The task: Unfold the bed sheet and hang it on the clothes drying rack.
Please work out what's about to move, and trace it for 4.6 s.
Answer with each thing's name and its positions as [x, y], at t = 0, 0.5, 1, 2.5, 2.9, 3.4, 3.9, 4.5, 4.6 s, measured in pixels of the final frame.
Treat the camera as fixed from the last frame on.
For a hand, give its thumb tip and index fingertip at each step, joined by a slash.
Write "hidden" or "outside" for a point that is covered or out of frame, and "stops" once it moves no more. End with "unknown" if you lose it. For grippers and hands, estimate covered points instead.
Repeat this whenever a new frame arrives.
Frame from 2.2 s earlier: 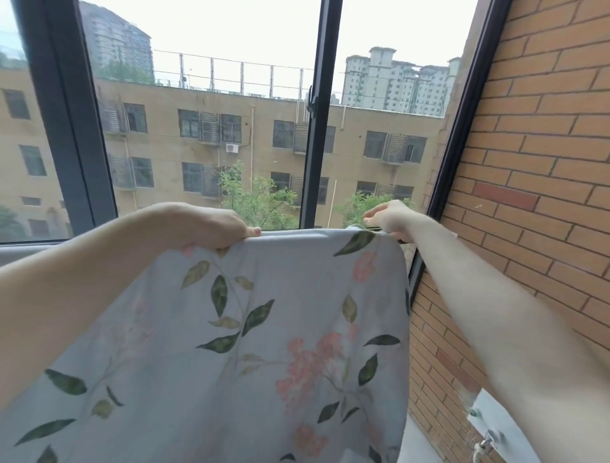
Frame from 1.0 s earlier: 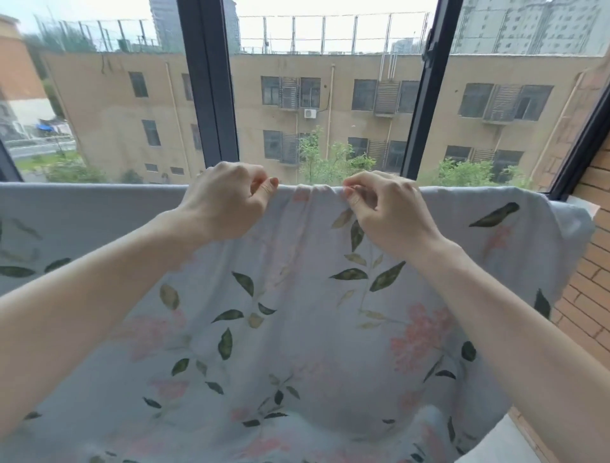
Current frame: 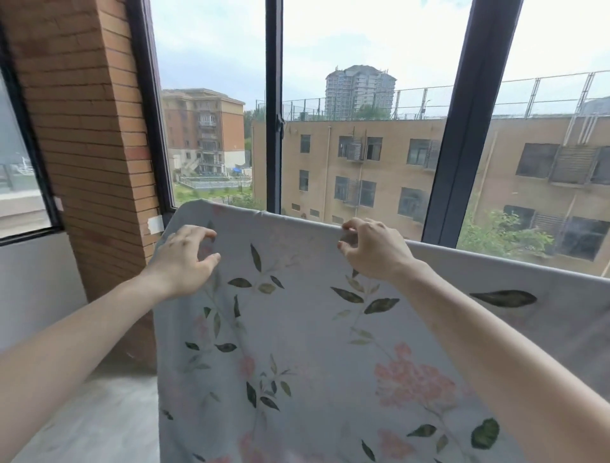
pale blue floral bed sheet: [353, 353] [290, 297] [239, 271] [158, 293] [125, 280] [128, 278] [110, 273] [125, 291] [126, 290]
left hand: [218, 254]/[214, 235] [184, 220]/[183, 203] [191, 196]/[196, 205] [148, 201]/[167, 219] [149, 232]/[156, 236] [146, 217]/[141, 219] [147, 226]/[145, 227] [149, 244]/[157, 233] [149, 245]/[169, 225]
right hand: [339, 240]/[342, 226] [260, 220]/[263, 209] [234, 211]/[243, 209] [208, 205]/[208, 220] [161, 210]/[181, 200] [146, 255]/[149, 260] [142, 249]/[137, 253] [140, 274]/[139, 277] [135, 279]/[138, 280]

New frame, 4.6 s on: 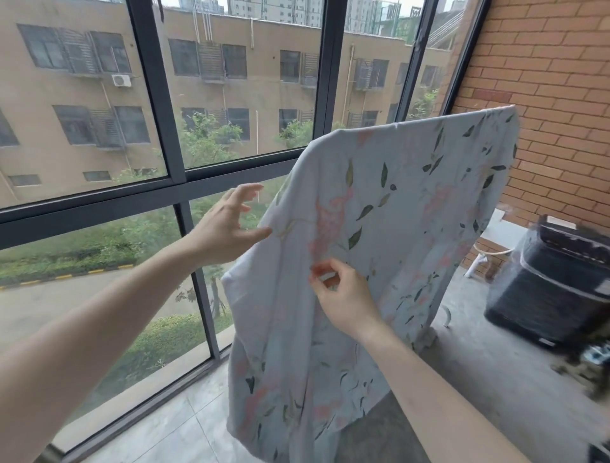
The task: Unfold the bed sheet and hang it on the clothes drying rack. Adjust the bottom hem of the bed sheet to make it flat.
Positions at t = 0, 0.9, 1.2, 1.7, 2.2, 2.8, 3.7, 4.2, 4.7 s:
pale blue floral bed sheet: [381, 258] [382, 247] [340, 239] [367, 198] [318, 206] [360, 237] [356, 248] [389, 275] [403, 299]
left hand: [271, 229]/[265, 189] [340, 212]/[332, 219] [355, 214]/[340, 221] [364, 234]/[352, 242] [310, 272]/[333, 265] [296, 276]/[295, 275] [280, 269]/[276, 269] [293, 291]/[284, 288] [288, 304]/[284, 307]
right hand: [310, 272]/[310, 272] [360, 152]/[363, 159] [355, 163]/[366, 165] [387, 182]/[395, 186] [355, 186]/[359, 182] [258, 305]/[274, 305] [275, 364]/[265, 353] [282, 362]/[275, 358] [278, 374]/[272, 371]

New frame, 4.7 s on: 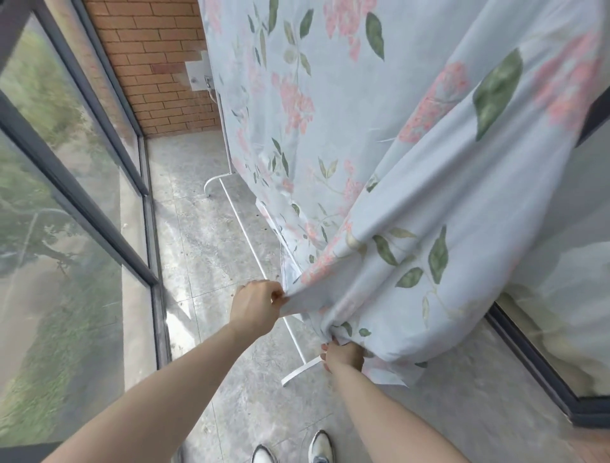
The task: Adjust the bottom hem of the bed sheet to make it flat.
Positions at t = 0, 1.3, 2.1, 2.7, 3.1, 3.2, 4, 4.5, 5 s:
pale blue floral bed sheet: [362, 172] [364, 163] [364, 163] [364, 163] outside outside outside outside outside
left hand: [280, 293]/[278, 300] [160, 146]/[172, 135] [156, 39]/[160, 30] outside outside outside outside outside outside
right hand: [330, 340]/[323, 347] [208, 173]/[220, 159] [183, 35]/[191, 26] outside outside outside outside outside [179, 10]/[179, 5]

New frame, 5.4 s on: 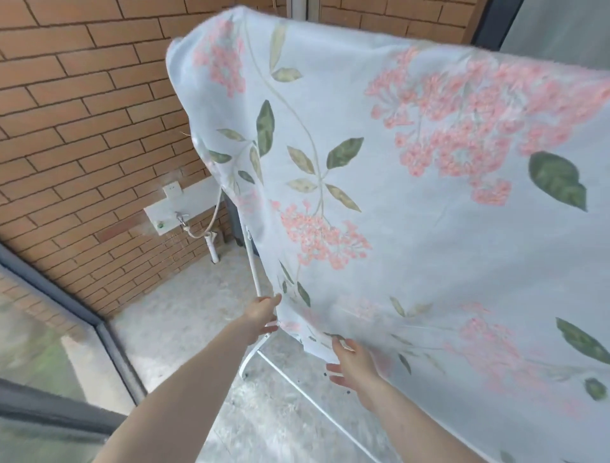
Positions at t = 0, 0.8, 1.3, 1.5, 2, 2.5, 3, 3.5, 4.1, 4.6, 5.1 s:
pale blue floral bed sheet: [419, 229] [405, 237] [378, 237] [368, 238] [351, 249] [345, 270] [340, 284] [349, 283] [399, 301] [399, 301] [475, 363]
left hand: [280, 295]/[274, 302] [299, 290]/[302, 290] [262, 293]/[254, 302] [255, 298]/[247, 308] [257, 302]/[252, 311] [261, 313]/[256, 321] [261, 320]/[255, 328] [271, 337]/[257, 344] [316, 413]/[312, 405] [362, 445]/[356, 439] outside
right hand: [331, 337]/[342, 339] [351, 328]/[347, 341] [335, 324]/[333, 332] [329, 327]/[326, 332] [319, 336]/[315, 343] [314, 354]/[309, 363] [309, 361]/[304, 370] [321, 380]/[318, 390] [356, 427]/[359, 397] outside/[415, 427] outside

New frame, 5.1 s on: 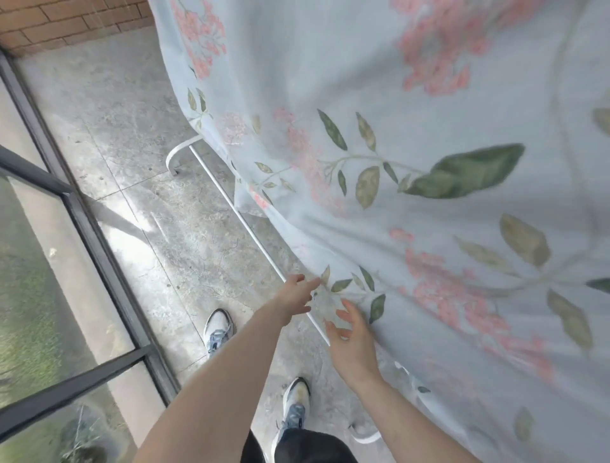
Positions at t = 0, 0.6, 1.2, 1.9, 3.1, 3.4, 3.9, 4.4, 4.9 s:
pale blue floral bed sheet: [419, 181] [432, 226] [444, 225] [434, 230] [421, 254] [482, 265] [482, 265] [540, 294] [549, 281]
left hand: [323, 278]/[306, 278] [332, 298]/[321, 303] [329, 300]/[329, 304] [332, 325]/[330, 299] [308, 337]/[309, 302] [330, 415]/[332, 375] outside/[455, 462] outside outside
right hand: [330, 321]/[342, 298] [381, 335]/[379, 333] [352, 344]/[335, 371] [372, 364]/[379, 361] [347, 385]/[350, 397] outside/[415, 456] outside outside outside

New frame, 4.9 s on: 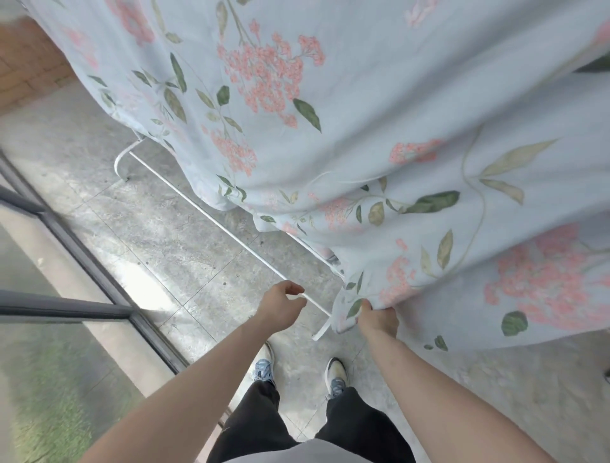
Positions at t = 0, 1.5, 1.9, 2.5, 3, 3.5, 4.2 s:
pale blue floral bed sheet: [362, 143] [353, 189] [351, 194] [347, 207] [341, 216] [332, 216] [363, 135]
left hand: [302, 297]/[302, 291] [304, 299]/[302, 304] [302, 308]/[299, 311] [299, 275]/[297, 277] [300, 272]/[294, 278] [295, 290]/[281, 289] [277, 331]/[268, 317]
right hand: [361, 296]/[371, 310] [334, 311]/[326, 319] [317, 314]/[314, 314] [333, 297]/[332, 303] [327, 298]/[326, 303] [322, 306]/[319, 317] [340, 316]/[333, 291]

